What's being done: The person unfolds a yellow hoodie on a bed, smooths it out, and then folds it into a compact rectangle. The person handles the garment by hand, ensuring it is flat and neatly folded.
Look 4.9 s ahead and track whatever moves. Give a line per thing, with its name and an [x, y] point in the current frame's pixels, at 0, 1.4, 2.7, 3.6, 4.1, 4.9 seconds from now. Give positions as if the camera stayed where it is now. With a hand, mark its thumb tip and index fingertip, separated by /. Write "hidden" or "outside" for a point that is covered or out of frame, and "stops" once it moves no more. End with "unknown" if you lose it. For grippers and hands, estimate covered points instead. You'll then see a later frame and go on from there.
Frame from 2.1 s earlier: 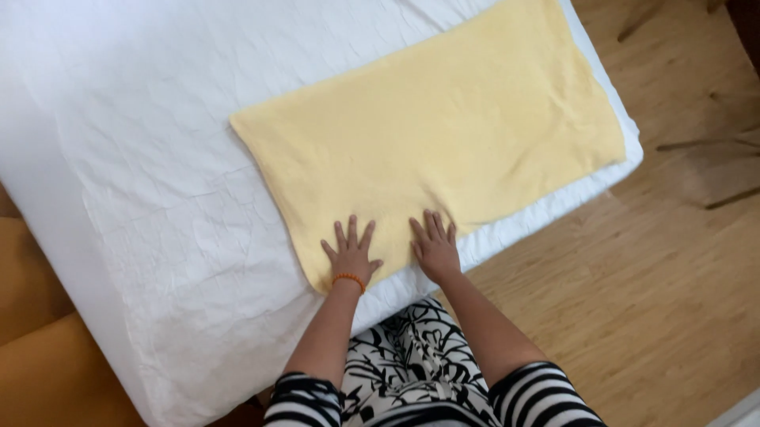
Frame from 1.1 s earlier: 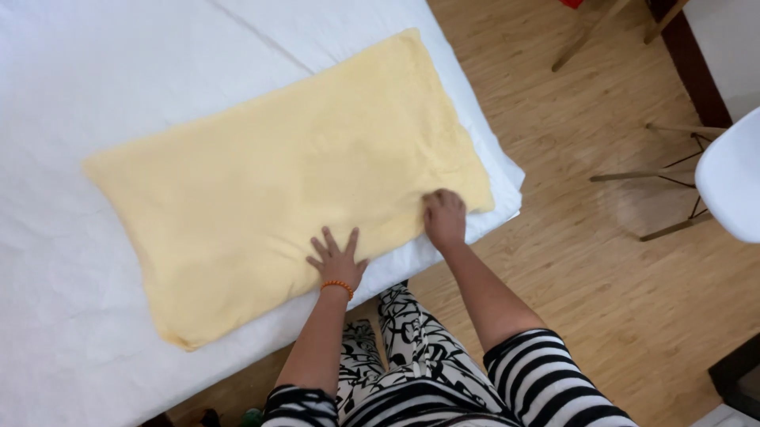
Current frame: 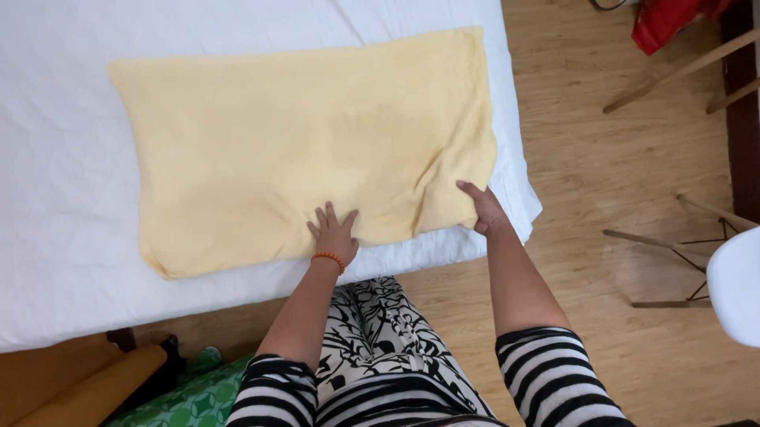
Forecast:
yellow fleece garment: [311, 147] [328, 162] [323, 194] [315, 175] [318, 168] [342, 194]
left hand: [354, 242]/[355, 211] [345, 243]/[342, 226] [237, 238]/[232, 237] [260, 247]/[209, 231] [251, 257]/[208, 233] [309, 189]/[302, 164]
right hand: [461, 182]/[456, 176] [429, 191]/[442, 164] [320, 244]/[314, 216] [335, 239]/[336, 211] [333, 252]/[339, 226] [313, 195]/[308, 169]

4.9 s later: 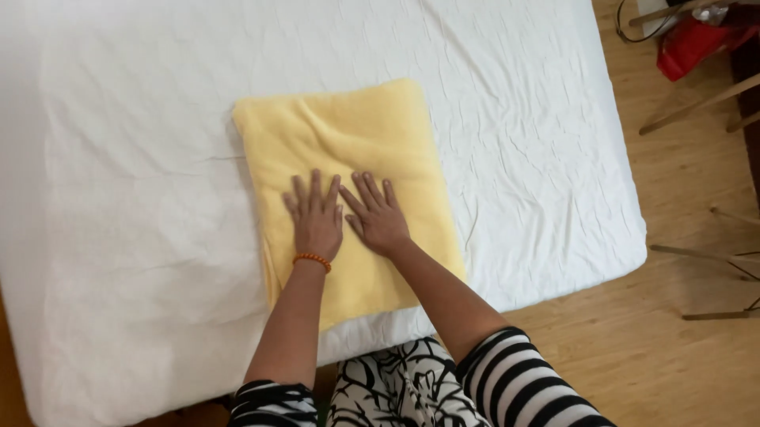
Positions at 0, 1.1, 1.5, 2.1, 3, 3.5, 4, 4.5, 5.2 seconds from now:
yellow fleece garment: [347, 199] [347, 199] [347, 199] [347, 199] [347, 199] [357, 131] [348, 154] [353, 195] [353, 214]
left hand: [342, 208]/[333, 177] [377, 148]/[348, 110] [366, 149]/[333, 117] [351, 208]/[327, 175] [345, 234]/[366, 196] [353, 211]/[366, 181] [371, 278]/[354, 225] [340, 288]/[348, 268] [332, 307]/[343, 284]
right hand: [348, 216]/[343, 185] [395, 123]/[395, 92] [399, 124]/[405, 94] [419, 178]/[429, 150] [404, 230]/[372, 193] [404, 215]/[374, 183] [400, 236]/[364, 218] [408, 291]/[371, 269] [398, 289]/[382, 272]

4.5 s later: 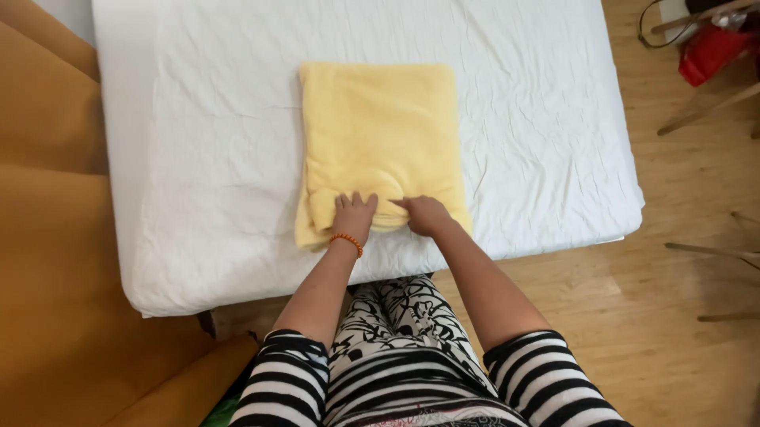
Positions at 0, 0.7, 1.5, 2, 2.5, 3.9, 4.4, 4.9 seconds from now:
yellow fleece garment: [381, 152] [375, 167] [366, 177] [367, 174] [369, 168] [389, 165] [389, 150] [384, 150]
left hand: [362, 210]/[369, 195] [353, 227]/[364, 214] [339, 160]/[342, 145] [334, 144]/[340, 122] [327, 150]/[351, 117] [343, 129]/[336, 129] [315, 122]/[321, 110] [382, 180]/[380, 153]
right hand: [417, 218]/[388, 198] [409, 218]/[398, 207] [401, 166]/[397, 157] [392, 144]/[382, 128] [387, 174]/[380, 145] [458, 126]/[459, 132] [455, 126]/[463, 111] [386, 183]/[387, 158]

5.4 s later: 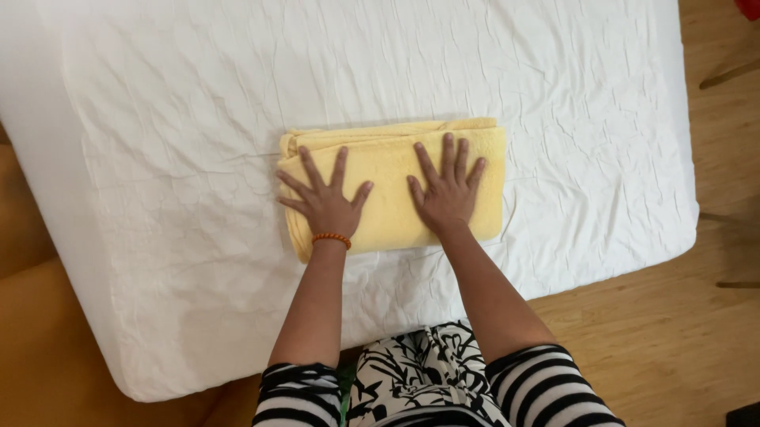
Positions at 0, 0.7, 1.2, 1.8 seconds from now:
yellow fleece garment: [392, 187] [392, 187] [408, 225] [408, 241]
left hand: [373, 183]/[344, 148] [362, 190]/[320, 156] [331, 195]/[319, 165] [319, 222]/[313, 222]
right hand: [410, 176]/[419, 142] [415, 185]/[426, 151] [465, 194]/[484, 154] [491, 213]/[486, 209]

